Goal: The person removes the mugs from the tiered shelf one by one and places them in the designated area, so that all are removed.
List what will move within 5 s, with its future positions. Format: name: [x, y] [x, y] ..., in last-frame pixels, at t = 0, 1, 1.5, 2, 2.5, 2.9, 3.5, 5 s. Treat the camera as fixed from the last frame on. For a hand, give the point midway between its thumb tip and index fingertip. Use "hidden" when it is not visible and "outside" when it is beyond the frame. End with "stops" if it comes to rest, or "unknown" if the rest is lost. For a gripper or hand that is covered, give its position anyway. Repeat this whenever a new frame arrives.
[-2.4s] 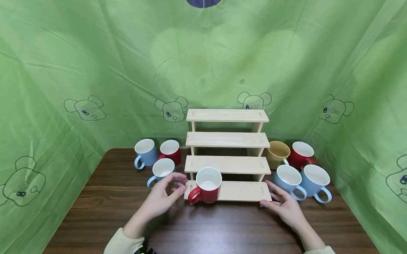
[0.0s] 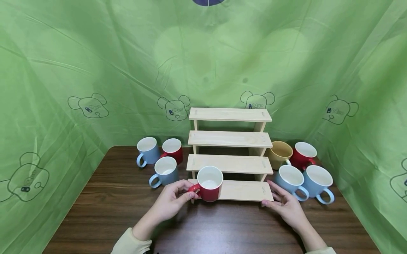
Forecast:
red mug with white interior: [210, 184] [210, 183] [207, 180] [191, 167] [164, 155] [138, 152] [126, 161] [135, 174]
left hand: [194, 195] [195, 195] [190, 191] [173, 180] [146, 170] [123, 167] [113, 177] [122, 187]

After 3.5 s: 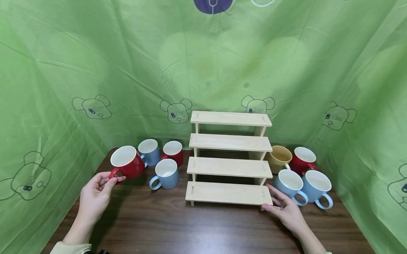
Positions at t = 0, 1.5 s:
red mug with white interior: [127, 162] [136, 175]
left hand: [114, 178] [122, 188]

